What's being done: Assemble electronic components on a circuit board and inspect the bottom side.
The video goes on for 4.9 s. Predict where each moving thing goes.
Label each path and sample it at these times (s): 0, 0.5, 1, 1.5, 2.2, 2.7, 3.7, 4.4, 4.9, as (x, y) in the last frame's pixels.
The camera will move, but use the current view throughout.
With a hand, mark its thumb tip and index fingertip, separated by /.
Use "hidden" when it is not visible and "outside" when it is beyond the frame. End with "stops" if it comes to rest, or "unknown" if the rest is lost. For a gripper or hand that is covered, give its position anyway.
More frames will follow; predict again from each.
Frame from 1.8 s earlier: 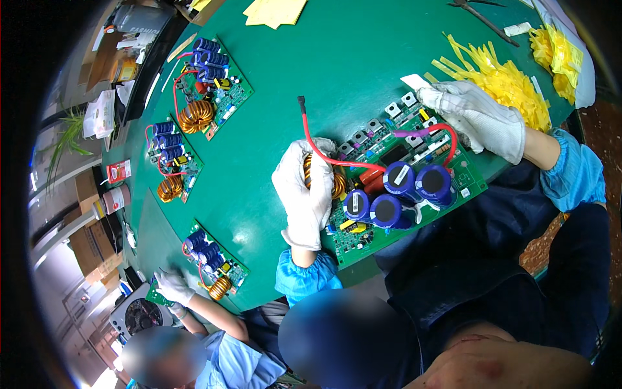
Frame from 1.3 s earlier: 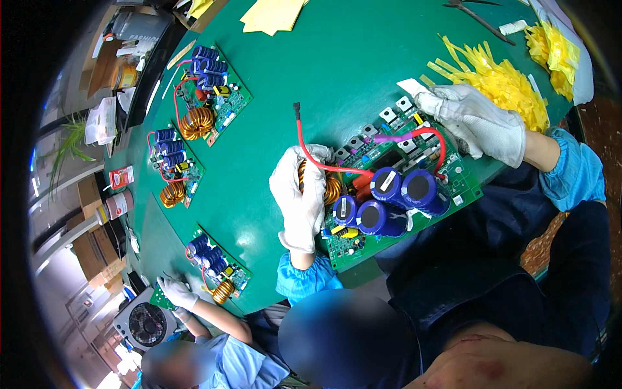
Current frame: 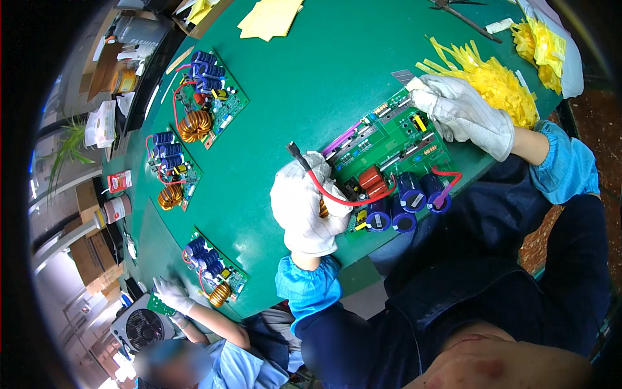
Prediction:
large green circuit board: (381, 163) (380, 164) (380, 161) (380, 162) (371, 155) (379, 147) (378, 158) stops
small flat metal blade: (403, 78) (411, 78) (406, 75) (398, 76) (399, 69) (408, 60) stops
left hand: (330, 180)/(325, 166) (334, 186)/(327, 173) (333, 189)/(331, 173) (330, 171)/(329, 156) (242, 156)/(259, 144) (239, 155)/(256, 142) (344, 157)/(334, 146) (343, 157)/(334, 147) (334, 163)/(331, 149)
right hand: (424, 98)/(418, 101) (447, 116)/(425, 79) (447, 118)/(417, 92) (413, 90)/(413, 96) (408, 86)/(413, 86) (425, 87)/(413, 75) (415, 85)/(412, 85) (416, 79)/(413, 83) (418, 76)/(404, 75)

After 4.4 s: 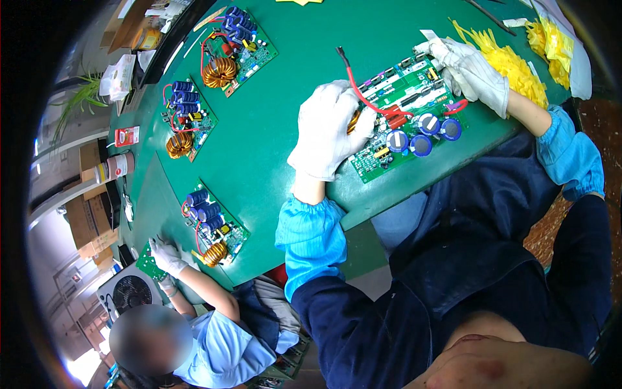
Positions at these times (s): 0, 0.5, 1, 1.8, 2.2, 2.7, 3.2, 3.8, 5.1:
large green circuit board: (395, 117) (396, 112) (393, 114) (392, 124) (378, 95) (386, 88) (387, 83) (383, 85) (380, 88)
small flat metal blade: (430, 35) (431, 31) (431, 31) hidden hidden hidden hidden (460, 3) hidden
left hand: (364, 110)/(356, 99) (356, 110)/(354, 98) (358, 117)/(355, 101) (329, 95)/(346, 100) (333, 153)/(335, 146) (338, 150)/(337, 141) (346, 140)/(349, 129) (340, 126)/(350, 107) (328, 115)/(359, 107)
right hand: (434, 52)/(431, 58) (437, 45)/(424, 47) (439, 47)/(427, 48) (447, 67)/(444, 71) (464, 65)/(448, 44) (464, 58)/(454, 48) (462, 56)/(450, 33) (472, 33)/(454, 14) (405, 126)/(388, 120)

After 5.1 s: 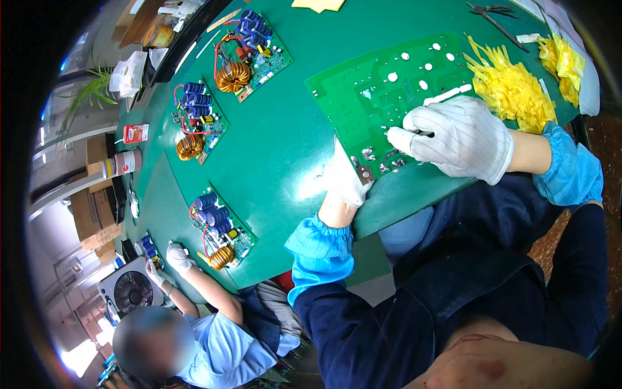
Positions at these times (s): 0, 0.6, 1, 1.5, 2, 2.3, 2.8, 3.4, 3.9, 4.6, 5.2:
small flat metal blade: hidden hidden hidden (467, 49) (464, 39) (466, 42) (466, 42) (459, 43) (458, 41) (451, 43) (461, 42)
left hand: (345, 126)/(376, 119) (357, 135)/(375, 125) (357, 141)/(371, 128) (356, 142)/(368, 127) (352, 147)/(364, 136) (353, 152)/(363, 142) (357, 161)/(359, 151) (360, 156)/(356, 143) (359, 155)/(352, 141) (350, 153)/(348, 133) (355, 149)/(356, 133)
right hand: (422, 143)/(406, 137) (425, 150)/(408, 142) (460, 42)/(454, 20) (463, 71)/(449, 48) (468, 74)/(453, 48) (473, 82)/(455, 55) (474, 87)/(454, 52) (466, 87)/(451, 57) (466, 81)/(449, 48) (454, 53)/(437, 69) (472, 68)/(448, 66)

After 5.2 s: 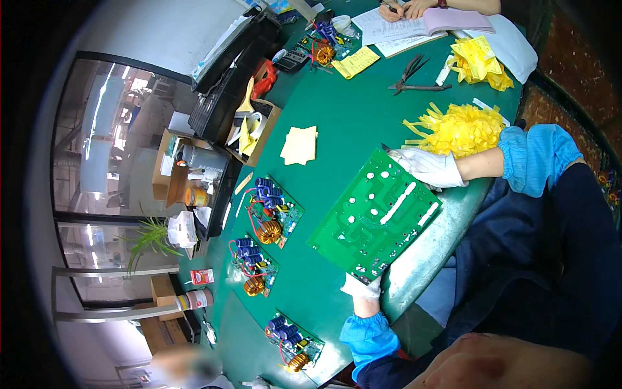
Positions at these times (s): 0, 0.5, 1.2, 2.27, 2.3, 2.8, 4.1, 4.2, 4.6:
left hand: (370, 257)/(367, 244) (352, 256)/(360, 242) (366, 257)/(367, 243) (359, 257)/(362, 244) (361, 257)/(364, 244) (359, 258)/(361, 244) (353, 259)/(360, 243) (356, 259)/(362, 241) (352, 251)/(362, 238)
right hand: (398, 168)/(392, 170) (396, 167)/(395, 170) (396, 172)/(395, 172) (398, 173)/(387, 163) (398, 173)/(387, 162) (394, 168)/(393, 171) (398, 170)/(390, 164) (396, 157)/(394, 166) (402, 165)/(390, 156)

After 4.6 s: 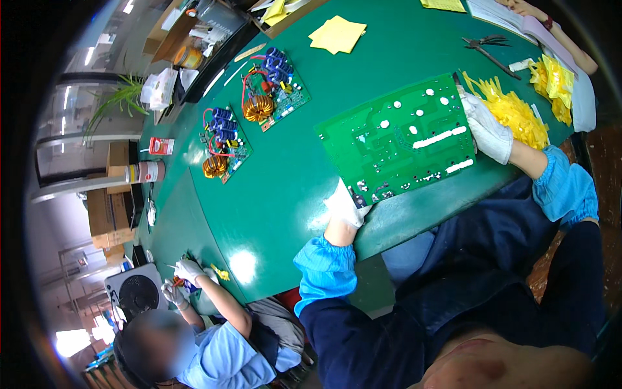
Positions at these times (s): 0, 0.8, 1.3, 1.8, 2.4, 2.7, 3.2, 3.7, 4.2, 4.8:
large green circuit board: (398, 138) (404, 139) (405, 138) (405, 138) (413, 138) (413, 127) (410, 136) (399, 137) stops
left hand: (351, 164)/(367, 155) (360, 161)/(377, 150) (355, 160)/(376, 149) (358, 159)/(377, 152) (359, 168)/(372, 161) (356, 143)/(373, 142) (352, 163)/(368, 151) (355, 163)/(372, 152) (352, 161)/(370, 150) (350, 161)/(369, 150)
right hand: (458, 106)/(444, 92) (463, 102)/(450, 91) (462, 102)/(451, 95) (462, 104)/(450, 93) (462, 113)/(451, 99) (447, 102)/(432, 94) (458, 100)/(447, 102) (450, 106)/(440, 96) (455, 103)/(445, 100) (453, 97)/(444, 103)

